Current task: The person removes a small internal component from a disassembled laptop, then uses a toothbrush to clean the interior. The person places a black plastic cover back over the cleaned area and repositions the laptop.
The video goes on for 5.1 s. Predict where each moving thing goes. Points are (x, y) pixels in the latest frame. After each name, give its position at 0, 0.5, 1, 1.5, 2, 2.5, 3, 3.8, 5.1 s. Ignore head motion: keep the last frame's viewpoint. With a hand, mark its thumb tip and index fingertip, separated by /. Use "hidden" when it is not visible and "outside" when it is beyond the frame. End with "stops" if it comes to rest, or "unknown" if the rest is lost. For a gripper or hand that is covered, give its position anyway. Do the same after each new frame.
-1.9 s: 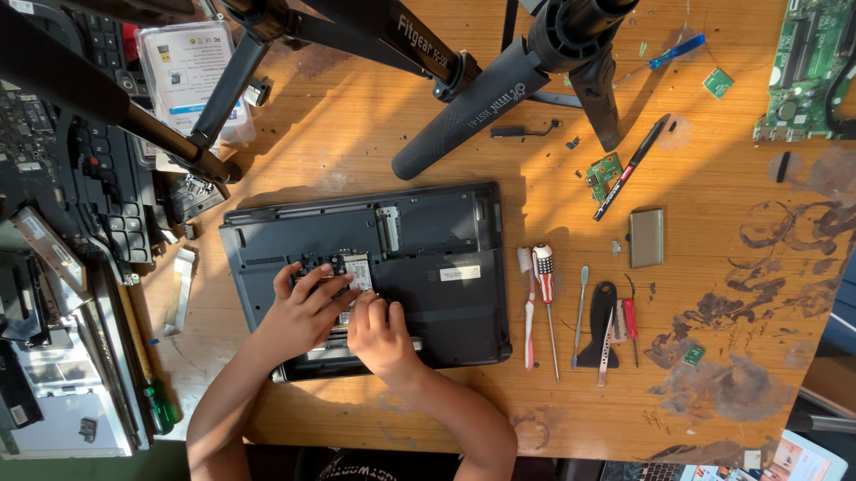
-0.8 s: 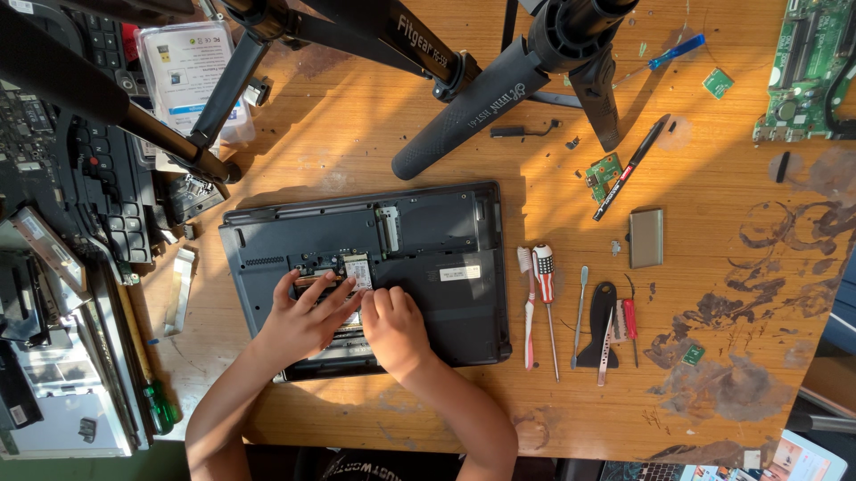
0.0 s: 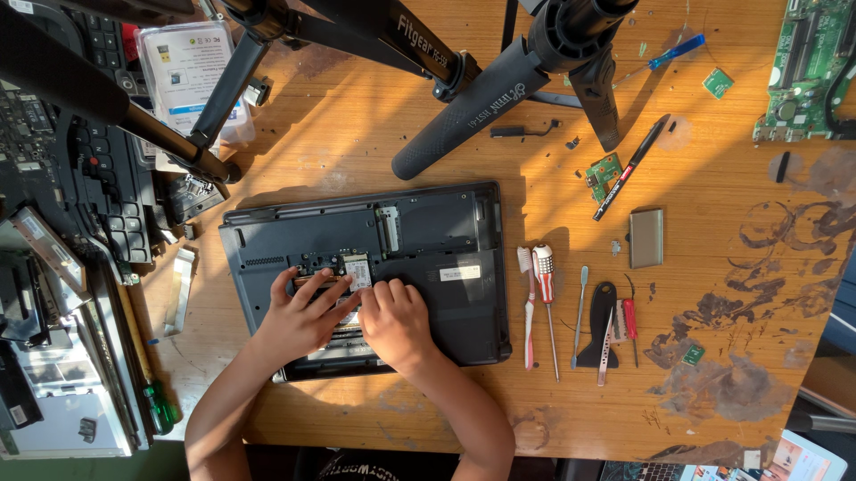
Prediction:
left hand: (340, 307)/(365, 288) (343, 307)/(364, 289) (342, 305)/(365, 285) (332, 303)/(363, 282) (346, 307)/(360, 291) (336, 318)/(354, 294) (342, 317)/(351, 295) (345, 307)/(359, 290) (354, 320)/(366, 308)

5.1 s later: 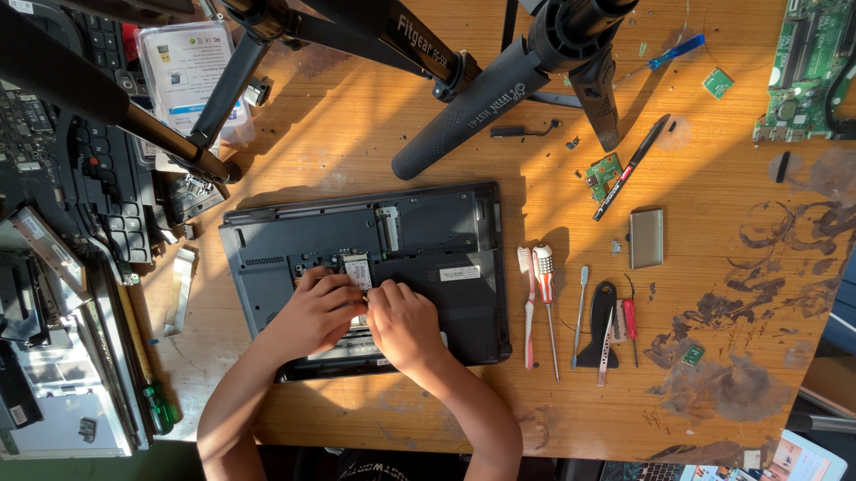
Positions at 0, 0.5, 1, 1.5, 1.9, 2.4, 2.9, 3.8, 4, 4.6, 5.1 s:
left hand: (355, 320)/(367, 308) (338, 322)/(361, 310) (340, 319)/(363, 308) (337, 320)/(361, 311) (340, 322)/(362, 311) (341, 320)/(358, 312) (339, 325)/(357, 309) (348, 321)/(360, 307) stops

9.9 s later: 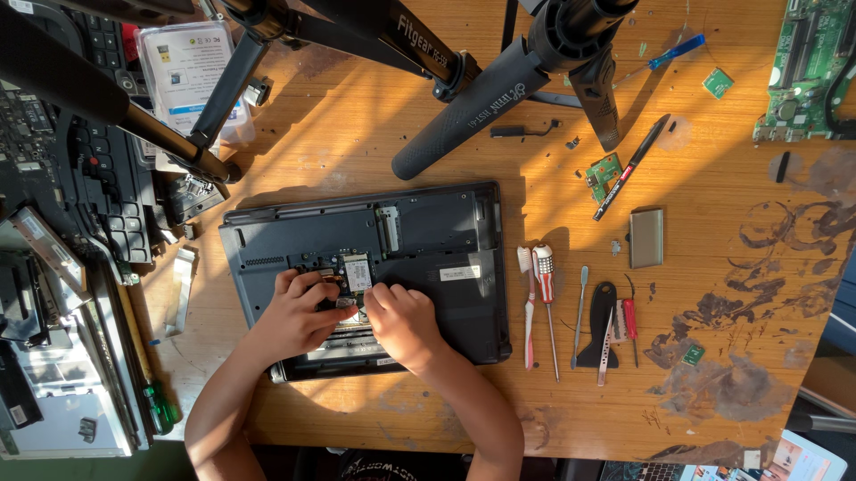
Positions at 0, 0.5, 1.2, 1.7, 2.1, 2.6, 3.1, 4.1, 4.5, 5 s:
left hand: (342, 323)/(360, 309) (341, 324)/(360, 309) (341, 322)/(358, 310) (341, 313)/(360, 294) (344, 312)/(361, 291) (347, 313)/(361, 294) (357, 311)/(357, 297) (365, 300)/(363, 297) (373, 302)/(370, 295) (373, 305)/(369, 298)

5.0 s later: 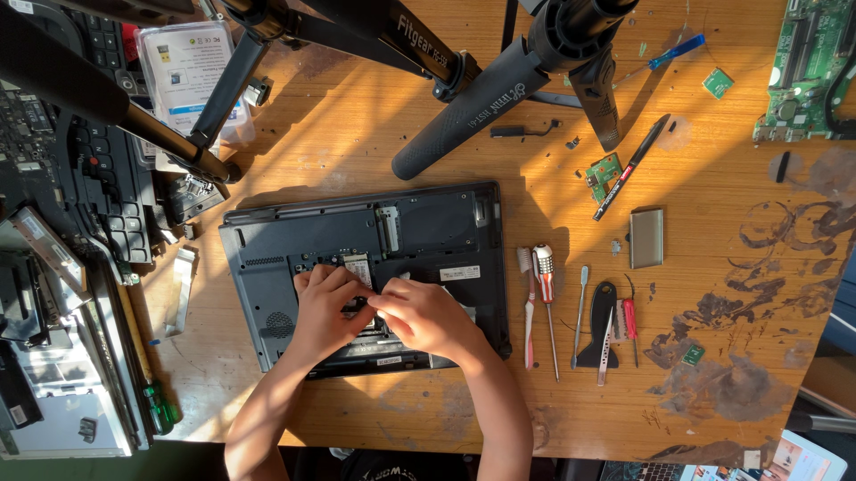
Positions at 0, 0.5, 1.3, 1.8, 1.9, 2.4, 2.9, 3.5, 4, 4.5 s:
left hand: (373, 305)/(370, 298) (374, 306)/(367, 301) (366, 316)/(362, 309) (310, 290)/(316, 288) (307, 288)/(313, 286) (307, 286)/(312, 283) (308, 284)/(313, 282) (267, 379)/(190, 414) unknown
right hand: (384, 316)/(371, 303) (383, 316)/(371, 303) (382, 319)/(372, 304) (380, 309)/(377, 306) (380, 311)/(371, 305) (371, 307)/(359, 298) (372, 301)/(358, 294) (364, 322)/(339, 294) stops

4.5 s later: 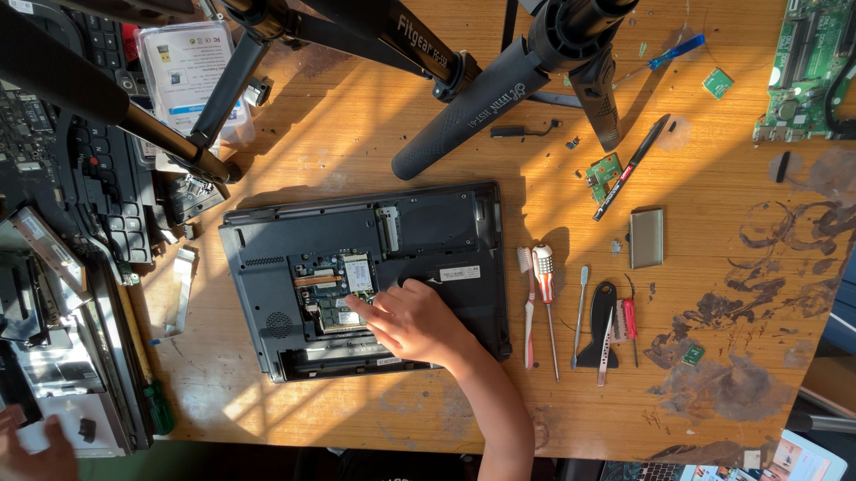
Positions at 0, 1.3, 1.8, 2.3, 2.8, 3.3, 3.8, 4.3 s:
pink and white toothbrush: (528, 307) (528, 307) (528, 307) (528, 307) (520, 305) (517, 305) (565, 364) (405, 319)
screwdriver with stars-and-stripes handle: (547, 299) (547, 299) (547, 299) (547, 299) (545, 296) (552, 296) (569, 294) (569, 294)
silver metal laptop panel: (104, 363) (76, 358) (76, 360) (81, 370) (95, 367) (82, 366) stops
left hand: (92, 379)/(37, 376) (97, 381)/(93, 377) (104, 383)/(107, 387) (108, 392)/(111, 394) (132, 371)/(130, 373) (128, 372)/(130, 374) (133, 369)/(131, 373) (133, 367)/(134, 371)
right hand: (361, 322)/(339, 292) (419, 301)/(404, 296) (419, 304)/(405, 298) (571, 383)/(573, 377) (533, 295)/(553, 294) (532, 305)/(549, 306) (543, 357)/(554, 355) (428, 344)/(421, 324)

